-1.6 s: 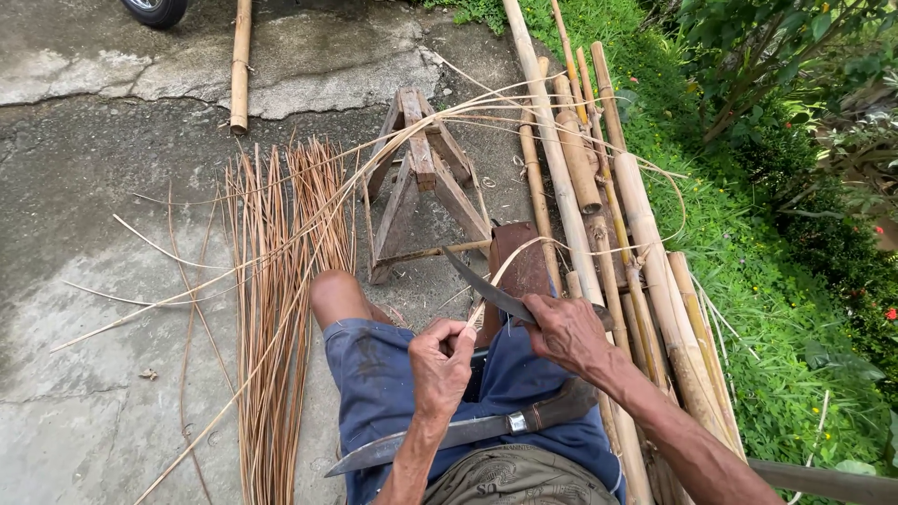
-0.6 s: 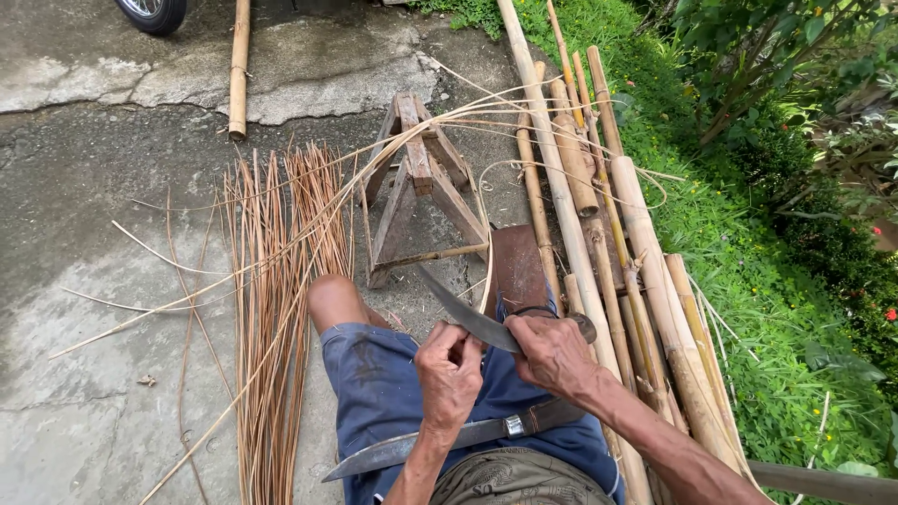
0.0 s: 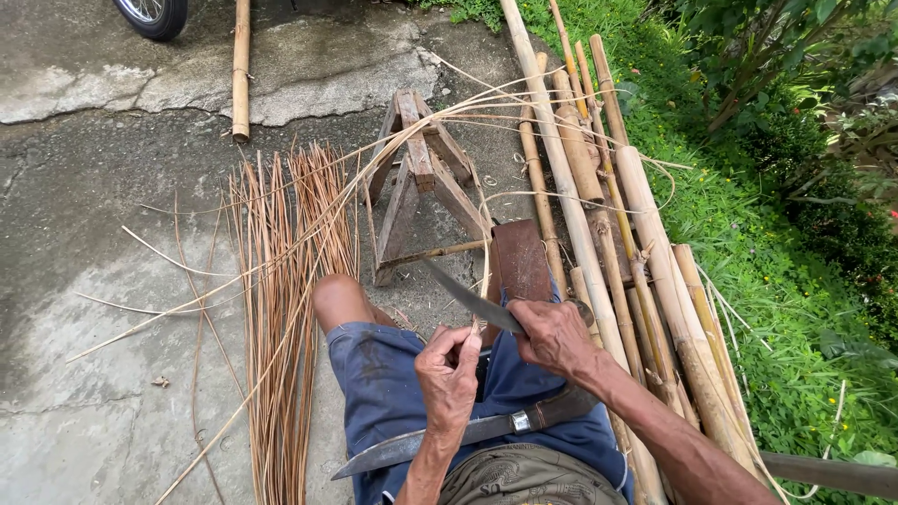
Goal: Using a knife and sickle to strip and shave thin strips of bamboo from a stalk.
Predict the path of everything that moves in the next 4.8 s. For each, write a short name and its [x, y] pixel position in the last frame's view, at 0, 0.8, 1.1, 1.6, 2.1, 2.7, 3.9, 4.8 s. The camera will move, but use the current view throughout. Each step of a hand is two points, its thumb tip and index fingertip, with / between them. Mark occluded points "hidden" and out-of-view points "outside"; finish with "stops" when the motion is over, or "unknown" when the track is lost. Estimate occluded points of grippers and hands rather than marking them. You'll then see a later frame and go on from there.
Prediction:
curved sickle with wooden handle: [497, 316] [480, 337] [501, 303] [495, 318] [468, 349] [517, 243] [516, 347] [522, 332]
long thin bamboo strip: [487, 261] [492, 267] [486, 270] [483, 286] [483, 294] [495, 295] [535, 261] [517, 261]
left hand: [478, 334]/[479, 338] [473, 347]/[481, 343] [460, 369]/[473, 354] [446, 396]/[462, 381] [446, 397]/[460, 383] [432, 477]/[446, 463] [517, 342]/[523, 320] [498, 344]/[503, 347]
right hand: [523, 331]/[514, 318] [494, 348]/[499, 323] [513, 315]/[514, 296] [501, 339]/[500, 271] [486, 376]/[464, 315] [496, 251]/[485, 266] [544, 356]/[546, 338] [560, 347]/[556, 324]

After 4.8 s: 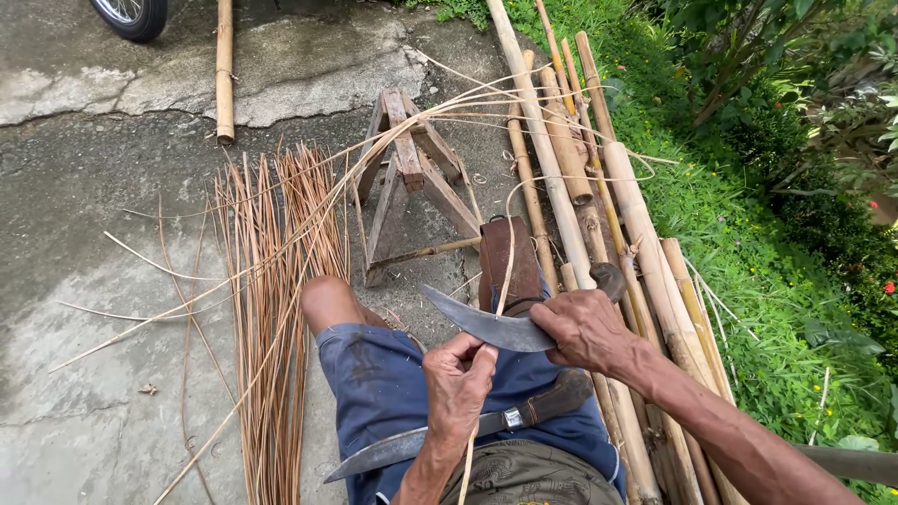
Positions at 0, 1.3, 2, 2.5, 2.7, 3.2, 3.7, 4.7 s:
curved sickle with wooden handle: [516, 334] [531, 281] [507, 315] [516, 294] [498, 324] [515, 294] [530, 260] [486, 242]
long thin bamboo strip: [509, 264] [491, 284] [494, 276] [494, 267] [492, 270] [498, 265] [506, 288] [471, 256]
left hand: [493, 347]/[498, 349] [457, 380]/[463, 363] [450, 370]/[458, 357] [452, 363]/[464, 351] [452, 360]/[464, 348] [451, 365]/[463, 353] [440, 408]/[453, 399] [455, 350]/[460, 323]
right hand: [554, 347]/[550, 325] [531, 297]/[526, 298] [502, 332]/[503, 339] [509, 314]/[508, 323] [496, 337]/[494, 341] [508, 315]/[507, 326] [522, 271]/[509, 279] [480, 255]/[481, 252]

